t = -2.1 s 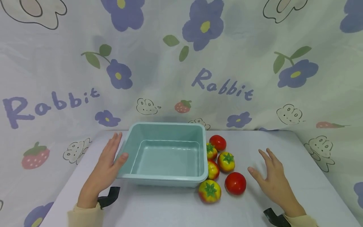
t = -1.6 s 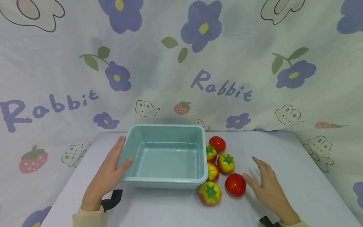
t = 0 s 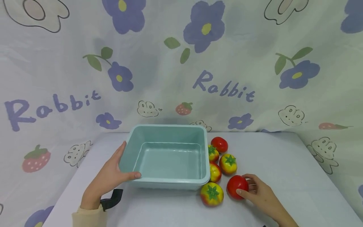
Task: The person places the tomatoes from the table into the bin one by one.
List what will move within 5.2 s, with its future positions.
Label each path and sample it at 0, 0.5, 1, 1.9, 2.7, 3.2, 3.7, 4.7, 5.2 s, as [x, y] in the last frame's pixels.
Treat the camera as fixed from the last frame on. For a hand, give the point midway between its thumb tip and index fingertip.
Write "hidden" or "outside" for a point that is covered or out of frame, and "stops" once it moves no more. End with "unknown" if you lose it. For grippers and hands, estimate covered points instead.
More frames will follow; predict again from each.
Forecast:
red and yellow tomato: [238, 187] [242, 181] [245, 171] [239, 156] [226, 148] [216, 146] [209, 149] [196, 159] [192, 174]
right hand: [234, 184] [238, 178] [242, 167] [237, 155] [223, 147] [213, 147] [206, 149] [192, 160] [193, 160]

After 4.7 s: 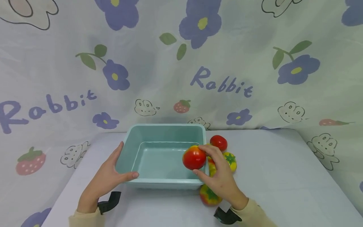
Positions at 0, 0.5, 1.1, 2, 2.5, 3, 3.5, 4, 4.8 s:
red and yellow tomato: [194, 158] [190, 173] stops
right hand: [190, 159] [191, 159] [208, 148] [221, 143] [222, 145] [221, 151] [218, 156] stops

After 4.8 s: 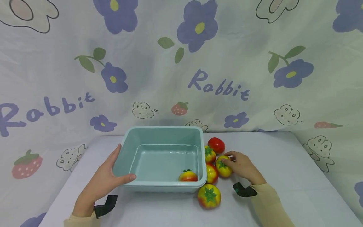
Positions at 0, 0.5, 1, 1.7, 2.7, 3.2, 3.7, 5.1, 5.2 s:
red and yellow tomato: [225, 166] [225, 162] [226, 157] [227, 148] [220, 142] [212, 143] [203, 142] [185, 148] [183, 159]
right hand: [217, 159] [219, 154] [221, 149] [224, 142] [221, 137] [212, 140] [203, 143] [184, 148] [185, 148]

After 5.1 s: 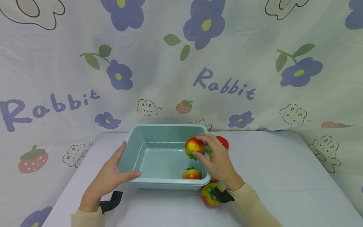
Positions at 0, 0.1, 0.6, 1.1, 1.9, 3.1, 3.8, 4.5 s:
red and yellow tomato: [195, 148] [193, 159] [155, 171] stops
right hand: [189, 147] [190, 146] [200, 140] [206, 136] [212, 135] [213, 142] [215, 139] [217, 136]

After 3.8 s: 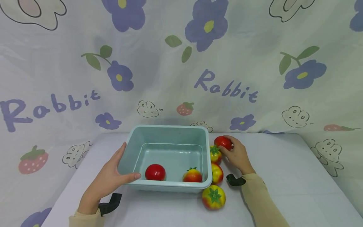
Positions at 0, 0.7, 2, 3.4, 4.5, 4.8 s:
red and yellow tomato: [223, 144] [225, 140] [222, 135] [211, 138] [197, 148] [193, 156]
right hand: [216, 142] [218, 138] [217, 133] [205, 139] [191, 149] [191, 148]

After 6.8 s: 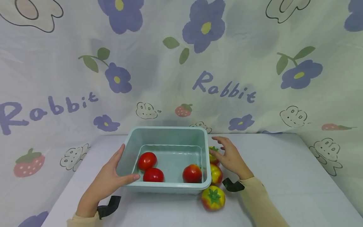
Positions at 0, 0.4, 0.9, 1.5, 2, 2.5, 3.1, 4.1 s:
red and yellow tomato: [214, 156] [214, 156] [214, 155] [214, 155] [214, 153] [215, 147] [217, 142] [210, 138]
right hand: [205, 145] [206, 148] [205, 151] [204, 154] [206, 150] [210, 143] [214, 138] [211, 138]

